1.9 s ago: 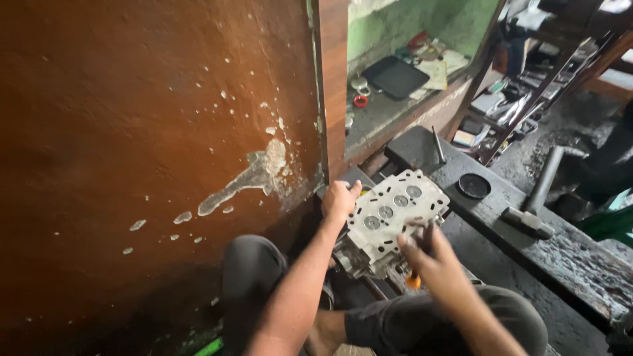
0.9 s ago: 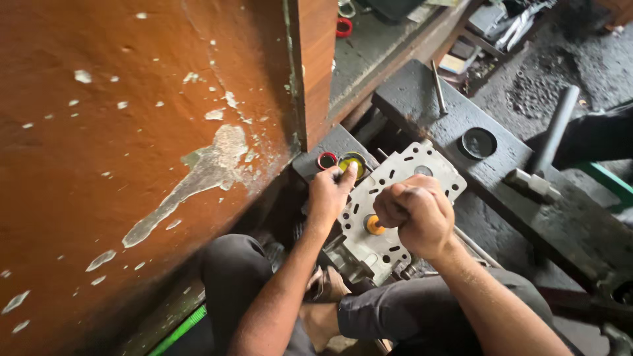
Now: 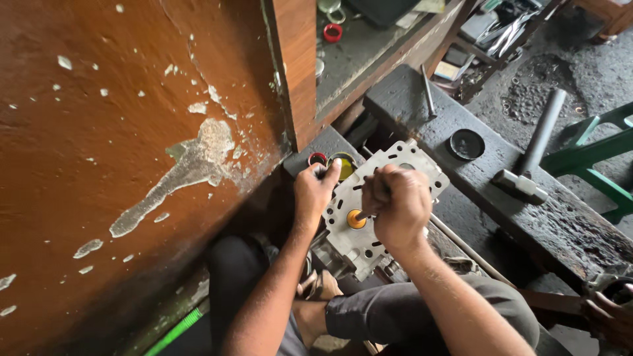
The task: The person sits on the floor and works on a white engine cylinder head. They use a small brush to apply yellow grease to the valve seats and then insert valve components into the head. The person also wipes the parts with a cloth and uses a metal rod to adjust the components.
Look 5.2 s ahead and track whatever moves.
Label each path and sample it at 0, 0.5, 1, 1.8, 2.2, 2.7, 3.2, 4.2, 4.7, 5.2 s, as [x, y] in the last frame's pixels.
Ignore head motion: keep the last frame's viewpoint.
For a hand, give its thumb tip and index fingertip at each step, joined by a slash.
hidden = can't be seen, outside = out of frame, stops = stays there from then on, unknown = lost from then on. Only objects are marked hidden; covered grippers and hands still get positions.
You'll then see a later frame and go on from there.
wooden lapping stick with orange suction cup: [374, 206] [376, 202] [371, 201] [379, 206] [374, 208] [373, 206] [371, 209] [569, 197] [561, 199] [504, 197]
steel engine valve: hidden hidden hidden hidden hidden hidden hidden [404, 196] [474, 183] [405, 216]
dirty grey cloth rag: [459, 265] [459, 265] [459, 265] [459, 265] [459, 265] [459, 265] [459, 265] [459, 265] [459, 265] [444, 282]
left hand: [340, 159]/[331, 177] [312, 190]/[311, 191] [311, 190]/[314, 192] [311, 190]/[313, 194] [312, 191]/[313, 194] [311, 191]/[312, 195] [311, 190]/[312, 194] [312, 186]/[312, 190] [454, 292]/[460, 281] [435, 250]/[437, 243]
right hand: [395, 168]/[392, 195] [372, 220]/[371, 179] [368, 210]/[374, 177] [369, 218]/[370, 181] [358, 220]/[376, 194] [361, 219]/[374, 196] [367, 228]/[364, 194] [532, 189]/[513, 200] [569, 190]/[539, 196] [502, 191]/[479, 196]

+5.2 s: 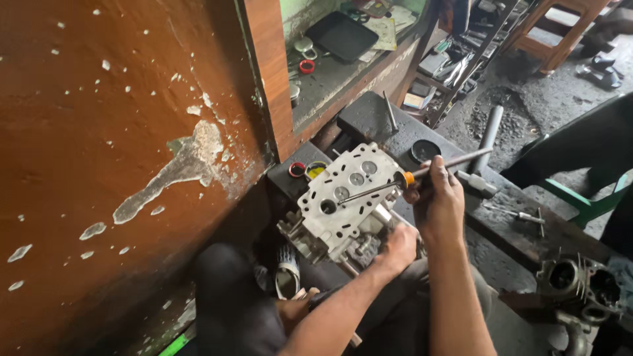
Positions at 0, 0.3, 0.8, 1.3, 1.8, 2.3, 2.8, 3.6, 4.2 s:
wooden lapping stick with orange suction cup: [445, 165] [433, 140] [363, 165] [404, 168] [426, 149] [344, 186] [376, 186] [378, 207] [380, 223]
steel engine valve: [371, 192] [352, 190] [322, 257] [356, 245] [355, 248] [296, 243] [316, 243] [305, 240] [297, 237]
dirty grey cloth rag: [412, 248] [398, 254] [361, 249] [377, 247] [249, 270] [278, 260] [302, 243] [280, 261] [293, 260]
left hand: [412, 237]/[414, 231] [390, 266]/[387, 256] [259, 270]/[265, 279] [363, 271]/[360, 260] [230, 280]/[231, 265] [290, 252]/[290, 247] [314, 260]/[305, 247] [265, 251]/[259, 245] [287, 269]/[280, 247]
right hand: [442, 160]/[427, 168] [420, 142]/[406, 152] [344, 180]/[343, 194] [392, 173]/[383, 181] [402, 166]/[391, 179] [319, 202]/[316, 213] [350, 193]/[348, 205] [382, 244]/[384, 244] [335, 285]/[316, 241]

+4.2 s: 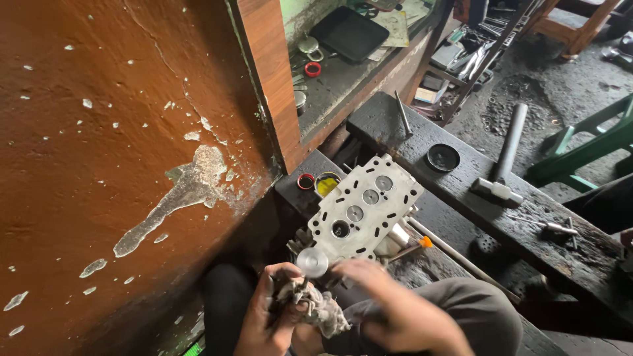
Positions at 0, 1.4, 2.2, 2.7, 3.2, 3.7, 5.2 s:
steel engine valve: [312, 265] [322, 301] [332, 287] [342, 274] [343, 283] [355, 303] [245, 282]
dirty grey cloth rag: [312, 304] [333, 325] [357, 306] [364, 304] [362, 317] [355, 335] [390, 282]
left hand: [302, 300]/[294, 276] [271, 291]/[271, 277] [335, 297]/[325, 282] [318, 264]/[325, 245] [360, 288]/[342, 278] [328, 281]/[341, 270] [240, 277]/[244, 272]
right hand: [355, 323]/[334, 273] [394, 329]/[385, 315] [382, 297]/[356, 287] [391, 277]/[385, 270] [371, 301]/[381, 281] [370, 301]/[374, 285] [324, 196]/[340, 185]

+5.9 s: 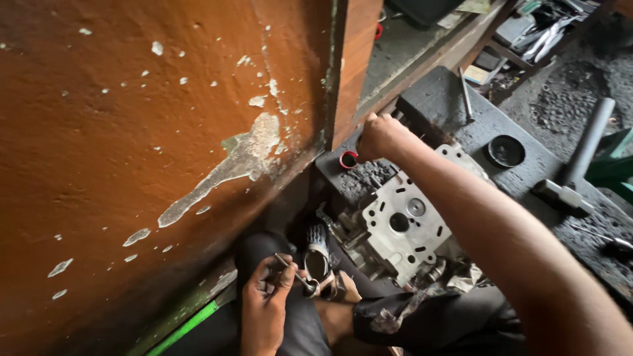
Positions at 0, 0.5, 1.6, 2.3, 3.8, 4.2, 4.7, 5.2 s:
steel engine valve: [297, 273] [303, 265] [352, 223] [353, 222] [357, 225] [365, 230] [359, 232] [379, 246]
round tin of yellow grease: [416, 173] [463, 175] [454, 185] [455, 182] [447, 183] [464, 179] [456, 181] [456, 181]
left hand: [293, 266]/[294, 262] [294, 260]/[296, 252] [354, 224]/[343, 204] [356, 223]/[344, 207] [369, 231]/[359, 211] [374, 240]/[365, 217] [368, 236]/[361, 217] [390, 255]/[383, 231]
right hand: [359, 154]/[377, 127] [471, 197]/[446, 145] [435, 208]/[440, 189] [442, 206]/[447, 190] [437, 206]/[444, 189] [466, 223]/[474, 190] [463, 236]/[459, 190] [497, 327]/[462, 243]

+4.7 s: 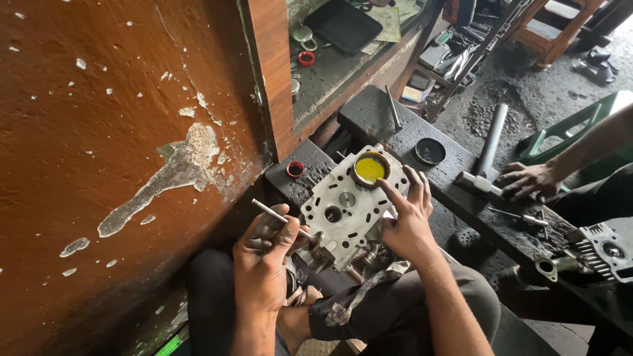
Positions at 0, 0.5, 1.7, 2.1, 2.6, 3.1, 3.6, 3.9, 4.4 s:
steel engine valve: [287, 222] [301, 229] [339, 285] [343, 286] [332, 284] [322, 281] [318, 275] stops
left hand: [293, 223]/[289, 209] [309, 235]/[305, 217] [338, 287]/[349, 280] [342, 289]/[349, 283] [337, 282]/[339, 279] [329, 284]/[326, 280] [323, 283]/[321, 274] stops
right hand: [390, 222]/[380, 182] [403, 286]/[374, 220] [358, 324]/[361, 283] [358, 321]/[377, 277] [343, 319]/[348, 302] [339, 317]/[352, 281] [340, 314]/[342, 277] [332, 317]/[312, 315] [338, 321]/[351, 283]

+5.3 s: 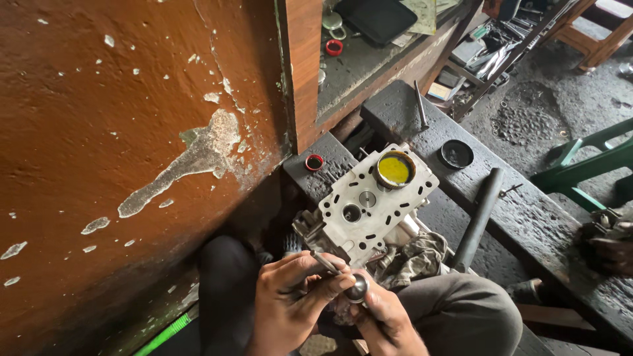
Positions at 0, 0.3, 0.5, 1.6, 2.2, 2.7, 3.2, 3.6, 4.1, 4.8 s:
steel engine valve: [338, 273] [337, 274] [338, 271] [334, 268] [284, 243] [263, 242] [239, 237] [228, 241] [212, 250] [209, 250]
left hand: [349, 278]/[340, 267] [350, 279]/[338, 271] [349, 280]/[338, 270] [350, 269]/[330, 269] [297, 242]/[285, 247] [276, 237]/[267, 241] [254, 231]/[244, 236] [241, 239]/[230, 244] [227, 246]/[215, 247] [225, 246]/[213, 248]
right hand: [352, 308]/[351, 277] [347, 310]/[348, 277] [361, 309]/[375, 269] [344, 315]/[344, 288] [350, 315]/[356, 266] [291, 300]/[340, 249] [283, 303]/[314, 247] [310, 150]/[311, 152] [312, 163]/[322, 161] [316, 160]/[319, 160]

